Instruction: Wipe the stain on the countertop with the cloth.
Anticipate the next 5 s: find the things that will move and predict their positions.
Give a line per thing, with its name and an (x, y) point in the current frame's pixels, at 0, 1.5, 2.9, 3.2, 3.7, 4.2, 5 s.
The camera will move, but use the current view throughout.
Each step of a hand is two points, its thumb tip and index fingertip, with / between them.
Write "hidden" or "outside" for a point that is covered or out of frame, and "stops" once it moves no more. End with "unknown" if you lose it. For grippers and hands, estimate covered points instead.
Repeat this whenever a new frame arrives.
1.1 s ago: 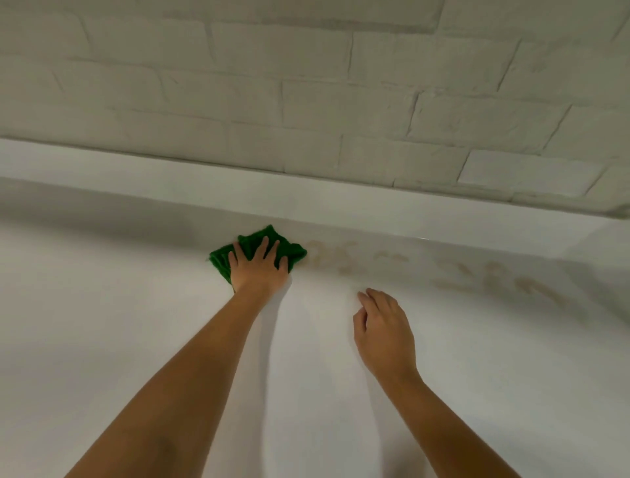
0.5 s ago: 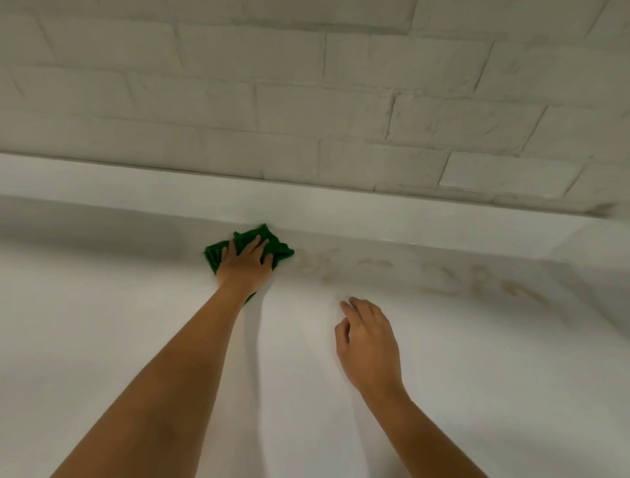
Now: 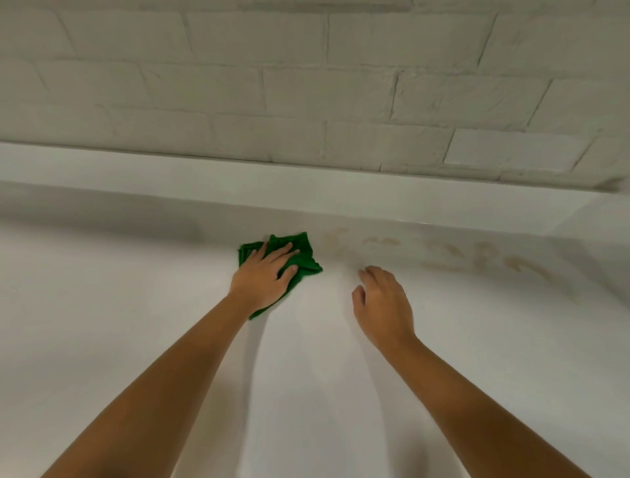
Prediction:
green cloth: (277, 266) (340, 261) (371, 262) (339, 254) (367, 270) (431, 277) (455, 288)
left hand: (295, 263)/(298, 246) (320, 235)/(319, 225) (266, 247)/(266, 230) (266, 246)/(266, 230) (267, 249)/(267, 233) (319, 254)/(317, 237) (348, 260)/(338, 239)
right hand: (364, 287)/(363, 278) (388, 285)/(386, 280) (353, 255)/(364, 247) (319, 240)/(325, 225) (341, 264)/(355, 243) (411, 261)/(423, 242) (430, 271)/(443, 256)

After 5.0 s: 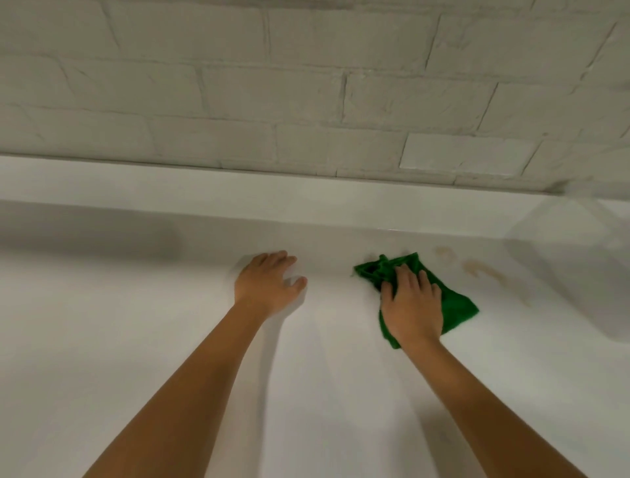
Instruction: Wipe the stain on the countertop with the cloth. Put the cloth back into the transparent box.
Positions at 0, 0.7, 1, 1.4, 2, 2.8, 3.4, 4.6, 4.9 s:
green cloth: (413, 297) (430, 299) (406, 273) (460, 315) (471, 297) (468, 290) (446, 270) (539, 323) outside
left hand: (303, 272)/(294, 249) (303, 274)/(293, 252) (303, 274)/(294, 251) (305, 270)/(294, 254) (391, 284)/(367, 247) (393, 285)/(371, 249) (371, 264)/(372, 246) (575, 283)/(549, 291) outside
right hand: (388, 280)/(401, 263) (406, 284)/(417, 270) (387, 257)/(393, 241) (438, 299)/(442, 290) (444, 280)/(455, 263) (450, 273)/(449, 258) (418, 254)/(428, 237) (549, 268)/(526, 275) outside

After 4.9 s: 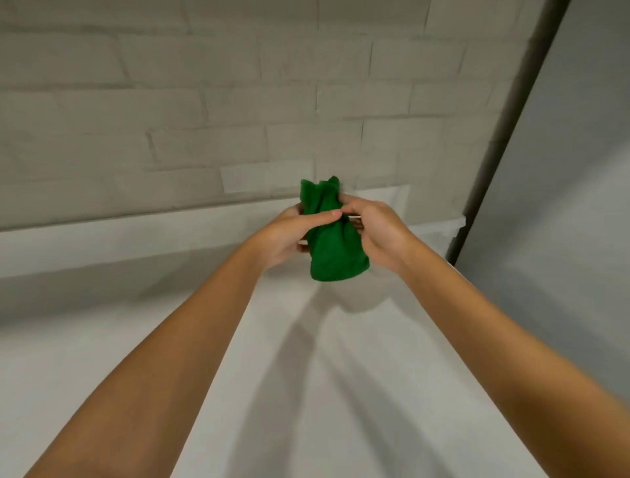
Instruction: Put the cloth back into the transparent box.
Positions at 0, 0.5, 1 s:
green cloth: (333, 233) (415, 149) (405, 233)
left hand: (340, 212)/(337, 206) (429, 134)/(415, 127) (403, 221)/(385, 210)
right hand: (343, 206)/(329, 197) (428, 128)/(422, 133) (407, 213)/(405, 201)

